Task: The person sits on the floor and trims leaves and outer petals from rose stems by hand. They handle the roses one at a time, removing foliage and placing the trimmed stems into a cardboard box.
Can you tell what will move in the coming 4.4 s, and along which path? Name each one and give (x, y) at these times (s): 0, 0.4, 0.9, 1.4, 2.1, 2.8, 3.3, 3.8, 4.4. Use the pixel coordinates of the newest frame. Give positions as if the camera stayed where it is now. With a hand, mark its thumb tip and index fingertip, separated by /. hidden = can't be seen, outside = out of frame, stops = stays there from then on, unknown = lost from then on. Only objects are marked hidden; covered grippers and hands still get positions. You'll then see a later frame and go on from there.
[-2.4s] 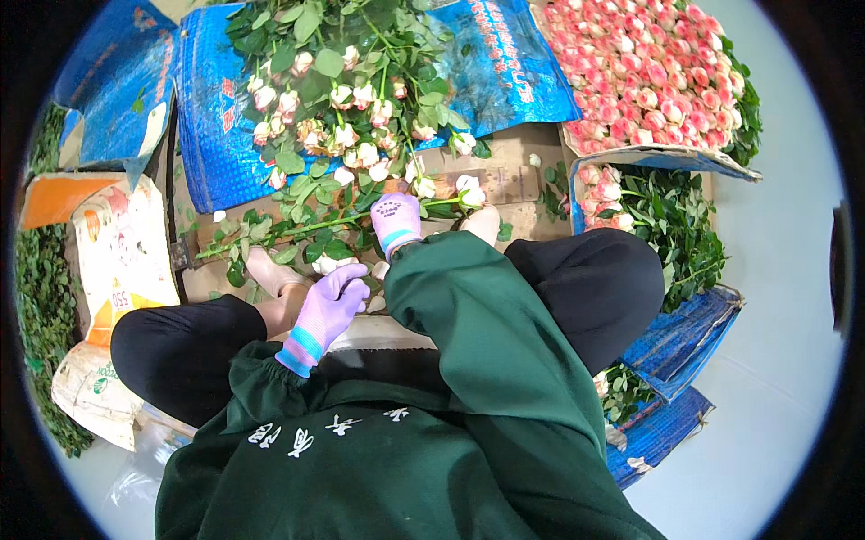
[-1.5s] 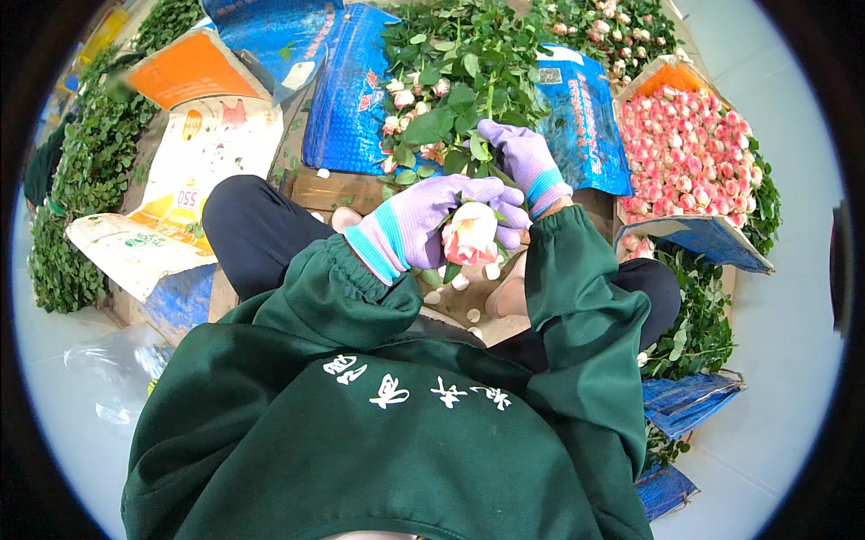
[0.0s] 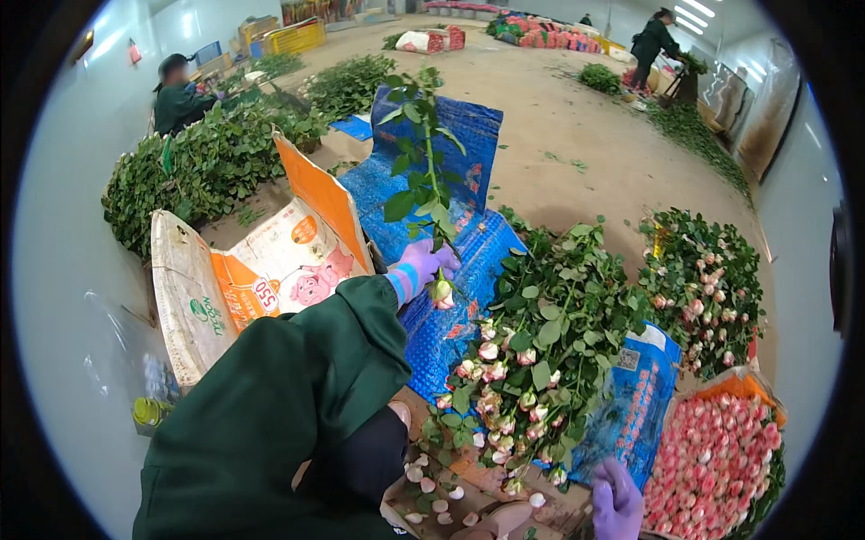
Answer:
pink-white rose with leafy stem: (431, 182) (390, 207) (397, 211) stops
pale rose with long leafy stem: hidden hidden (579, 397) (649, 376) (612, 368) hidden hidden hidden hidden
cream-pink rose with leafy stem: hidden (556, 317) (556, 317) (556, 317) (558, 333) (605, 391) (600, 391) (582, 413) (518, 429)
left hand: (452, 251)/(451, 253) (410, 214)/(403, 222) (465, 342)/(469, 336) (544, 342)/(528, 336) (499, 341)/(491, 329) (608, 406)/(592, 429) (587, 397)/(601, 409) (577, 433)/(569, 444) (448, 289)/(456, 280)
right hand: (603, 486)/(614, 461) (581, 464)/(585, 452) (569, 418)/(581, 412) (630, 380)/(630, 372) (544, 357)/(552, 354) (615, 370)/(606, 352) (592, 390)/(597, 354) (575, 380)/(572, 371) (555, 473)/(555, 467)

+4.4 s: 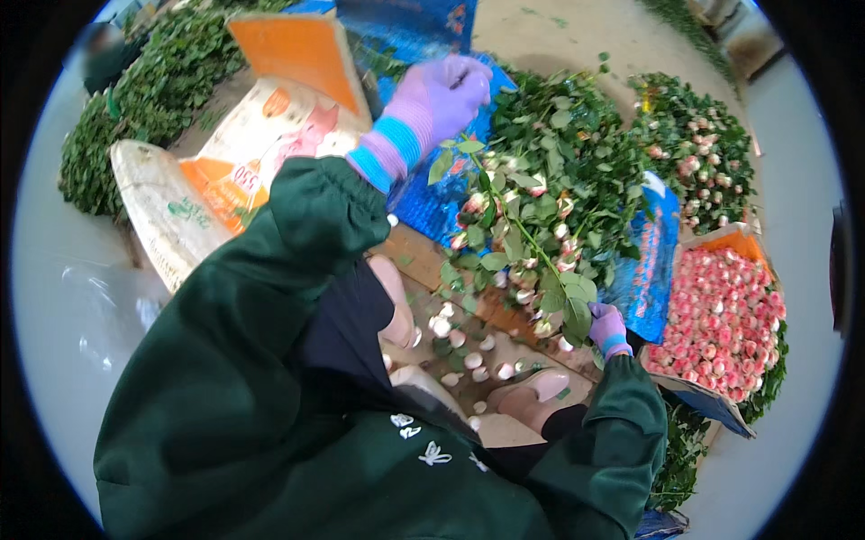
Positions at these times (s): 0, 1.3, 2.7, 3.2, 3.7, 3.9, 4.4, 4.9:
cream-pink rose with leafy stem: (547, 263) (456, 298) (483, 297) (698, 535) outside (587, 539) (572, 534) hidden
left hand: (485, 82)/(488, 80) (467, 111)/(471, 110) (456, 89)/(459, 83) (443, 66)/(453, 57) (420, 18)/(430, 13) (407, 15)/(418, 16) (426, 31)/(433, 33) (470, 73)/(470, 72)
right hand: (586, 315)/(583, 309) (498, 326)/(497, 324) (502, 313)/(498, 311) (707, 537)/(716, 532) outside (602, 524)/(605, 521) (554, 519)/(559, 516) outside

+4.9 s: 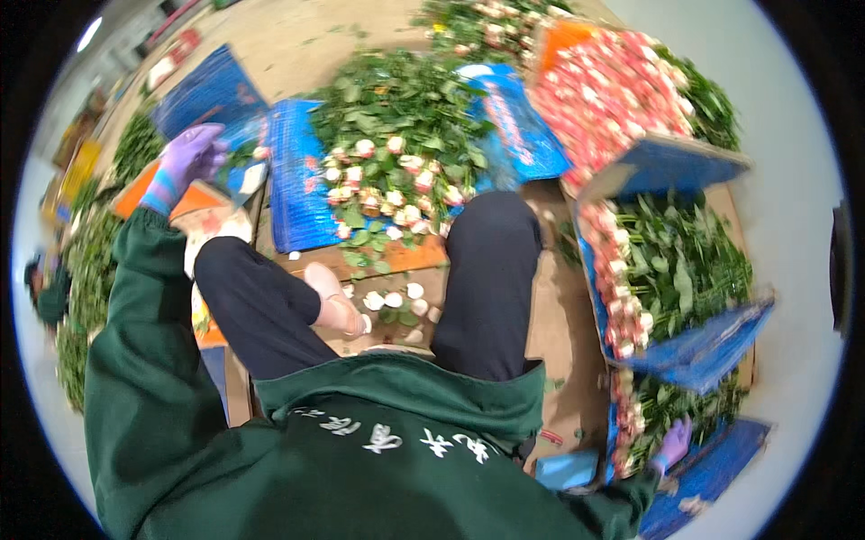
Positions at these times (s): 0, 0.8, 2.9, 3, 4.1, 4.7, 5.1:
small bunch of pale pink roses: hidden (373, 118) (337, 125) (338, 123) (340, 137) (355, 138) (371, 139)
pink-tipped rose with slender stem: hidden hidden (364, 73) (359, 75) (376, 104) (366, 103) (359, 83)
white-pink rose with leafy stem: hidden hidden (432, 105) (431, 108) (386, 118) (375, 130) hidden
left hand: (215, 130)/(224, 128) (410, 137)/(401, 134) (369, 130)/(392, 125) (373, 129)/(396, 126) (356, 137)/(383, 131) (379, 154)/(399, 148) (409, 206)/(416, 208)
right hand: (680, 426)/(687, 417) (468, 155)/(488, 151) (427, 88)/(434, 92) (422, 93)/(429, 95) (431, 103)/(427, 108) (425, 104)/(423, 107) (446, 121)/(443, 107)

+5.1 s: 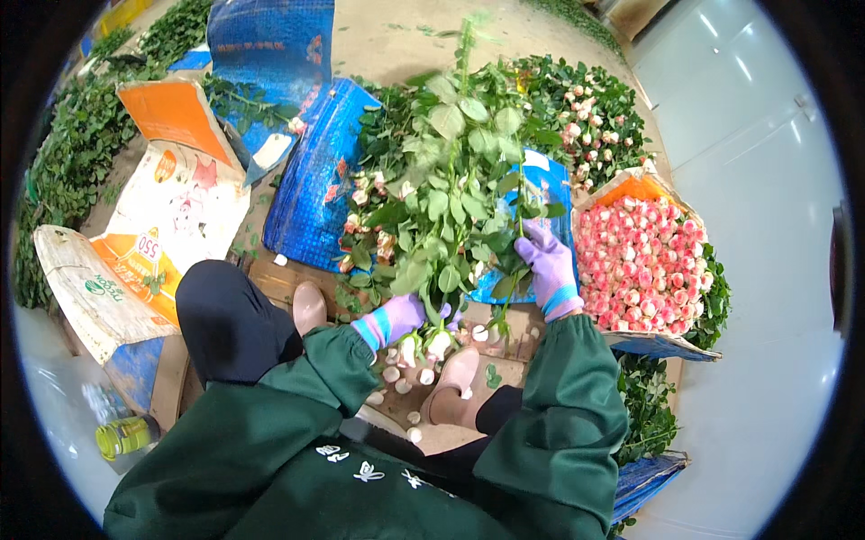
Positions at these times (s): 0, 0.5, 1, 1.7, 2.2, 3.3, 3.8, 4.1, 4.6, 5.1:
small bunch of pale pink roses: (443, 216) (418, 229) (336, 189) (320, 198) (347, 220) (229, 149) (272, 143) (278, 138) (348, 232) (397, 258)
pink-tipped rose with slender stem: (522, 216) (576, 238) (539, 232) (527, 213) (527, 213) hidden hidden hidden hidden hidden
white-pink rose with leafy stem: hidden hidden hidden hidden hidden (349, 315) (339, 313) (337, 309) (445, 253) (426, 266)
left hand: (450, 309)/(452, 311) (423, 306)/(431, 301) (363, 269)/(368, 270) (364, 278)/(372, 272) (375, 318)/(383, 318) (273, 144)/(287, 135) (288, 148)/(306, 146) (294, 148)/(313, 147) (372, 246)/(389, 249) (414, 289)/(426, 294)
right hand: (520, 241)/(522, 222) (558, 243)/(559, 226) (513, 248)/(520, 241) (485, 269)/(494, 272) (383, 267)/(382, 264) (383, 332)/(384, 332) (367, 324)/(367, 322) (372, 322)/(370, 317) (445, 225)/(442, 215) (447, 236)/(439, 222)

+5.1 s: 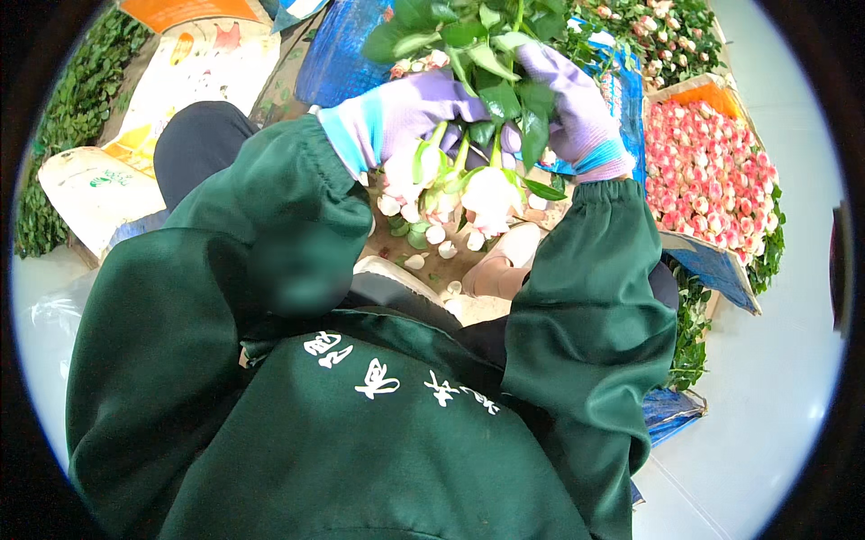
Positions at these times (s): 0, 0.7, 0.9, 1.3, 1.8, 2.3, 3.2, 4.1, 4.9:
small bunch of pale pink roses: (466, 74) (431, 52) (421, 50) (435, 73) (483, 113) (490, 126) (812, 257) (767, 188) (772, 196)
left hand: (491, 104)/(503, 118) (423, 62)/(450, 72) (412, 63)/(430, 73) (458, 93)/(473, 100) (477, 207)/(490, 203) (434, 237)/(453, 205) (599, 62)/(584, 78) (545, 57)/(533, 66) (550, 61)/(538, 74)
right hand: (530, 60)/(517, 49) (522, 166)/(524, 163) (536, 169)/(536, 167) (539, 91)/(519, 90) (460, 164)/(466, 142) (453, 188)/(461, 170) (808, 243)/(808, 244) (766, 179)/(765, 182) (766, 208)/(765, 212)

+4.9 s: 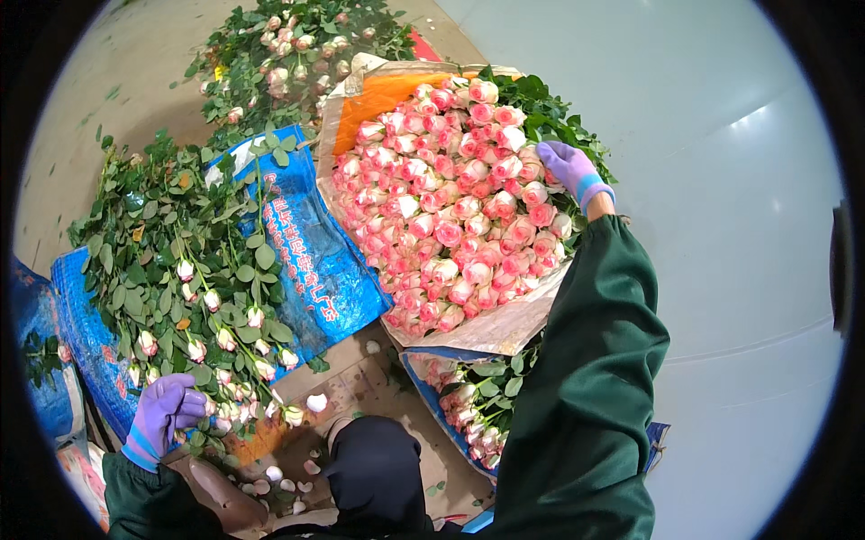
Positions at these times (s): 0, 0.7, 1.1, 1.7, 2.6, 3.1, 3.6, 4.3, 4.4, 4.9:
bunch of three pink roses: hidden hidden hidden (215, 207) (171, 207) (90, 405) (130, 445) (109, 492) (119, 498) (129, 483)
left hand: (173, 386)/(187, 384) (152, 410)/(169, 399) (111, 453)/(124, 438) (124, 454)/(132, 436) (126, 460)/(137, 445) (158, 474)/(177, 461) (172, 475)/(163, 444) (119, 503)/(116, 481) (123, 513)/(122, 485) (155, 503)/(154, 480)
right hand: (540, 146)/(543, 144) (514, 108)/(529, 91) (255, 283)/(282, 281) (216, 238)/(225, 234) (177, 206)/(174, 219) (147, 468)/(138, 448) (208, 506)/(189, 487) (182, 525)/(158, 512) (187, 525)/(152, 509) (196, 525)/(176, 515)

